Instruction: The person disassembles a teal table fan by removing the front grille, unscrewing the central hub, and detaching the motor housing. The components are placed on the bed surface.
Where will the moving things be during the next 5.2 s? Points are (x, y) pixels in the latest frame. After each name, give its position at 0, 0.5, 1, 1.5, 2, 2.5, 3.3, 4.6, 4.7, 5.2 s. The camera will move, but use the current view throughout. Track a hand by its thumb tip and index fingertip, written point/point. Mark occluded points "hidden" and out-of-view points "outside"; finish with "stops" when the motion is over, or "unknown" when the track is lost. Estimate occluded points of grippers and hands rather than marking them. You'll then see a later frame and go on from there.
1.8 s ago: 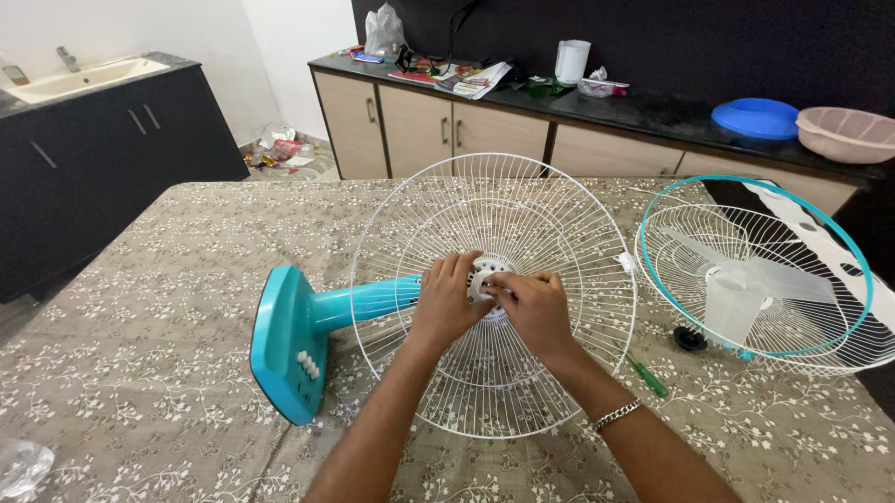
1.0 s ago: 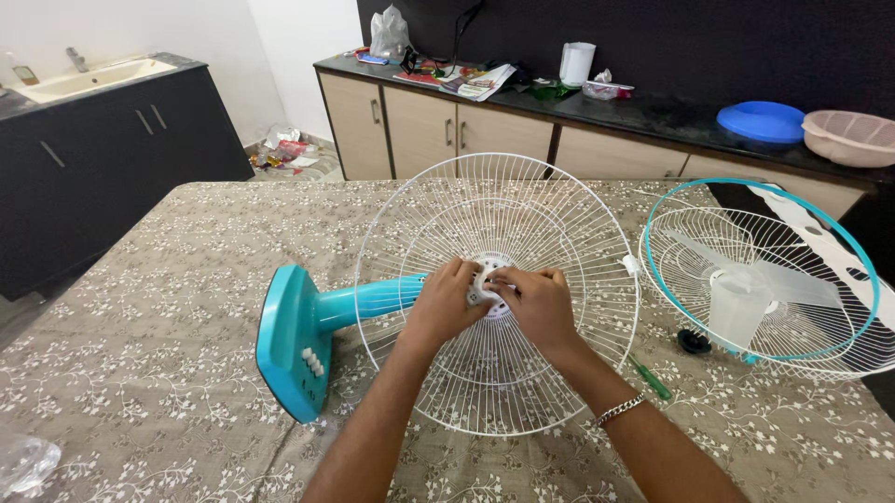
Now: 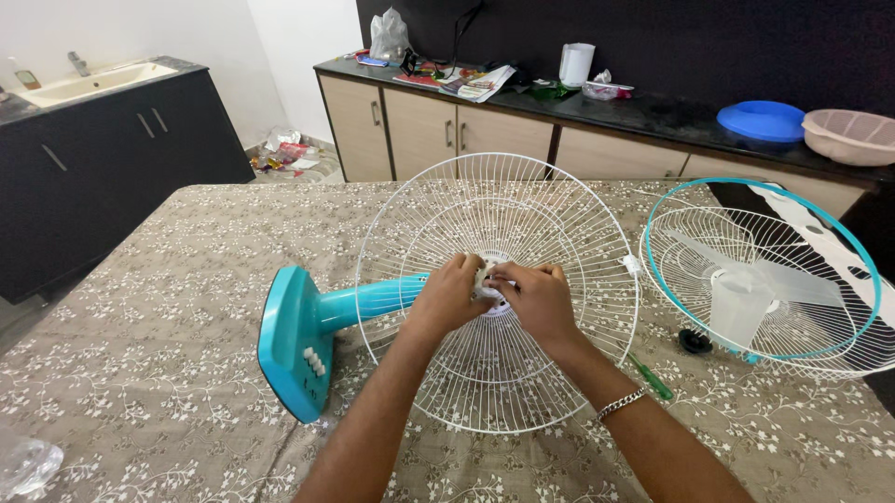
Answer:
left hand: (492, 305)/(480, 267) (499, 308)/(503, 257) (499, 305)/(471, 273) (493, 309)/(497, 252) (507, 313)/(473, 284) (503, 310)/(496, 264) (501, 303)/(488, 268) (512, 300)/(482, 278) (508, 297)/(486, 268) (492, 290)/(491, 266)

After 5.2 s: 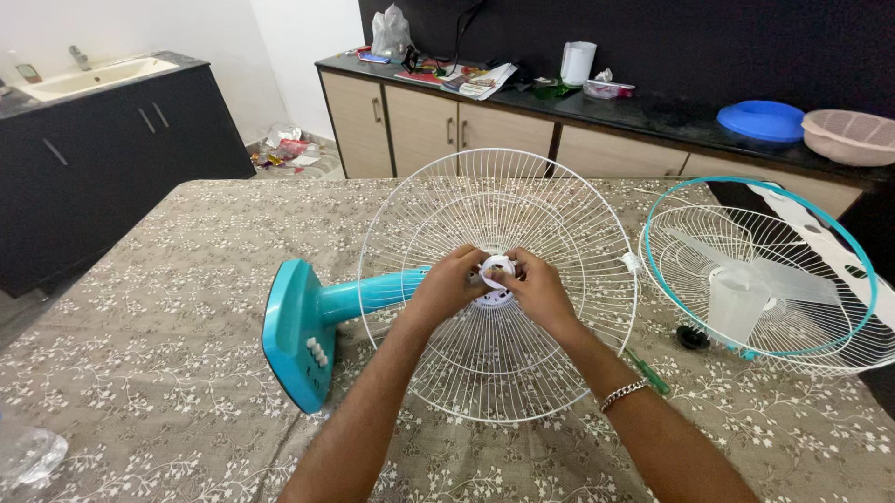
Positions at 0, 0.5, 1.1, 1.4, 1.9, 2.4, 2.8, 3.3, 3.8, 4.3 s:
teal table fan body: (373, 293) (373, 293) (372, 296) (373, 297) (377, 303) (379, 309) (376, 317) stops
white wire rear grille: (498, 284) (498, 284) (498, 284) (498, 284) (506, 312) (526, 334) (520, 348) (560, 300) (700, 231) (754, 267)
white plastic ring nut: (496, 271) (588, 282) (682, 364) (679, 361) (674, 356) stops
left hand: (491, 288)/(490, 263) (497, 274)/(490, 267) (495, 276)/(487, 266) (495, 278)/(490, 265) (504, 308)/(506, 300) (507, 338)/(501, 245) (507, 338)/(496, 258) (476, 270)/(460, 235) (443, 289)/(428, 276) (451, 301)/(441, 286)
right hand: (491, 273)/(500, 266) (606, 287)/(592, 279) (665, 374)/(676, 357) (639, 347)/(639, 336) (620, 383)/(607, 380) (659, 404)/(641, 389) (665, 390)/(650, 381) (706, 354)/(675, 348) (775, 318)/(757, 317) (783, 328)/(775, 326)

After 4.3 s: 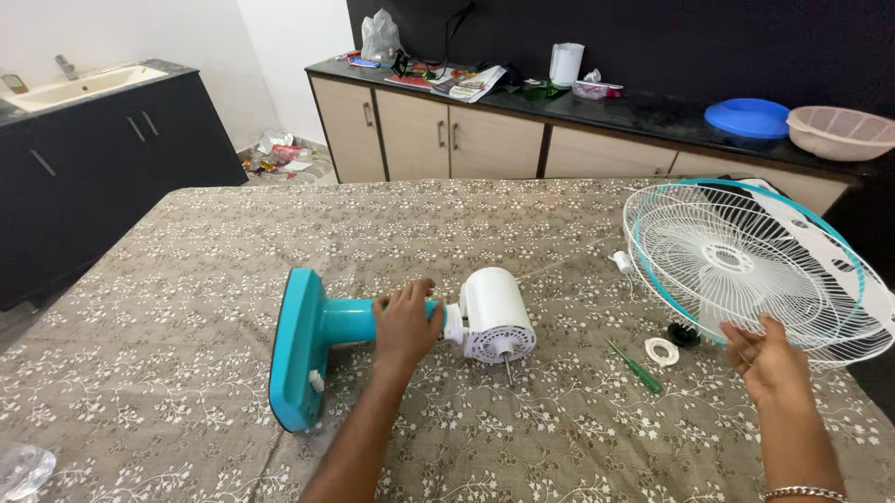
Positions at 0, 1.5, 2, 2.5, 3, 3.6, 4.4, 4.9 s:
green-handled screwdriver: (638, 369) (623, 356) (586, 336) (561, 332) (533, 329) (531, 333) (545, 320) (532, 307)
left hand: (440, 302)/(429, 287) (464, 346)/(496, 325) (477, 335)/(478, 283) (468, 348)/(465, 294) (427, 345)/(419, 345) (451, 318)/(461, 302) (476, 342)/(454, 291) (473, 340)/(446, 288)
right hand: (766, 320)/(759, 319) (624, 363)/(635, 363) (584, 345)/(579, 345) (489, 359)/(526, 309) (491, 344)/(525, 317) (490, 346)/(524, 321) (534, 331)/(545, 307) (548, 317)/(549, 313)

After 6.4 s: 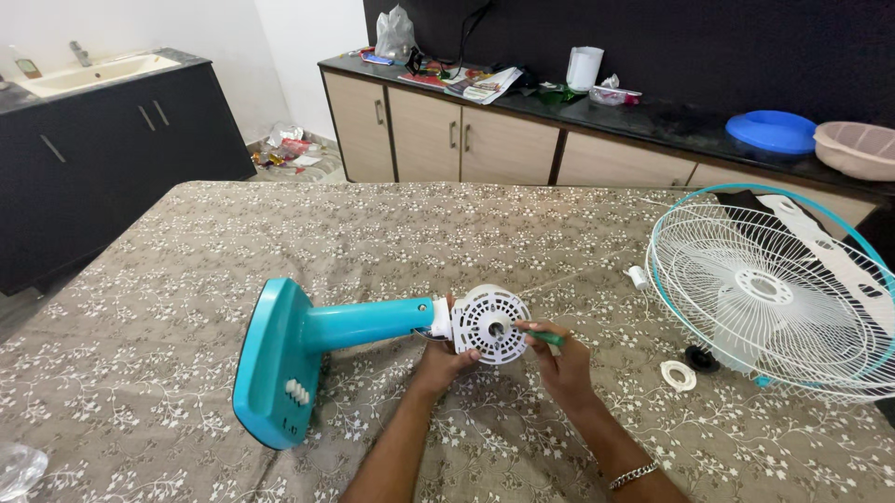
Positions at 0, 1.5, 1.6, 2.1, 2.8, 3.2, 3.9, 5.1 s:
left hand: (481, 353)/(451, 297) (483, 352)/(450, 297) (484, 351)/(453, 299) (482, 352)/(473, 325) (482, 351)/(472, 324) (482, 352)/(463, 316) (478, 354)/(468, 320) (482, 354)/(469, 320)
right hand: (530, 340)/(533, 327) (523, 352)/(523, 343) (518, 361)/(522, 346) (528, 350)/(533, 342) (516, 353)/(522, 341) (516, 358)/(522, 353) (520, 357)/(519, 345) (529, 341)/(531, 332)

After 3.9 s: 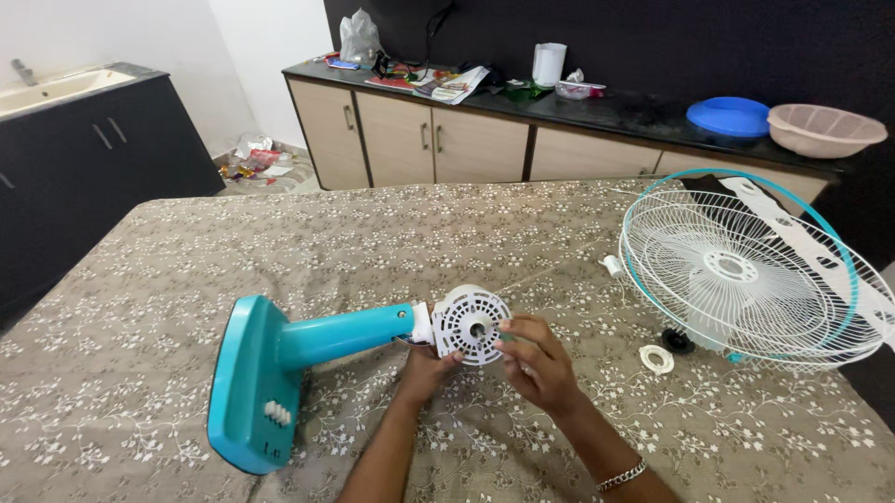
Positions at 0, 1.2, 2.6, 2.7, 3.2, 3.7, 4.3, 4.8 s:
green-handled screwdriver: (505, 337) (508, 328) (509, 337) (506, 332) (508, 329) (520, 326) (510, 337) (512, 344)
right hand: (502, 355)/(500, 344) (511, 339)/(512, 330) (497, 352)/(504, 344) (501, 350)/(504, 344) (516, 346)/(514, 331) (506, 336)/(509, 326) (501, 334)/(496, 326) (497, 334)/(499, 326)

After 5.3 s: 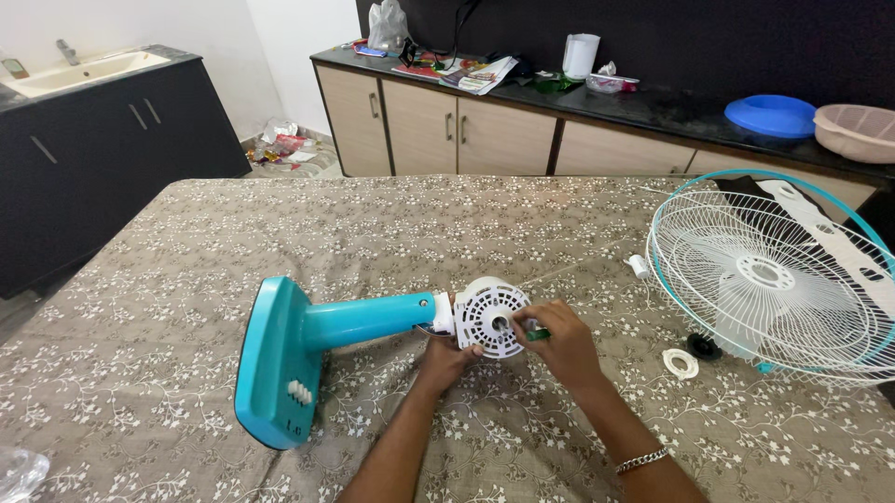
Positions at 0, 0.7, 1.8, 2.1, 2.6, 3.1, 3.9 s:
green-handled screwdriver: (534, 333) (538, 329) (554, 331) (555, 330) (540, 321) stops
left hand: (486, 348)/(471, 315) (485, 349)/(457, 305) (487, 347)/(467, 310) (488, 346)/(467, 318) (488, 347)/(467, 312) (489, 346)/(469, 320) (487, 348)/(455, 301)
right hand: (512, 331)/(516, 318) (517, 329)/(522, 319) (540, 335)/(554, 324) (538, 332)/(549, 323) (529, 327)/(533, 316) (534, 330)/(537, 309) (541, 331)/(546, 311)

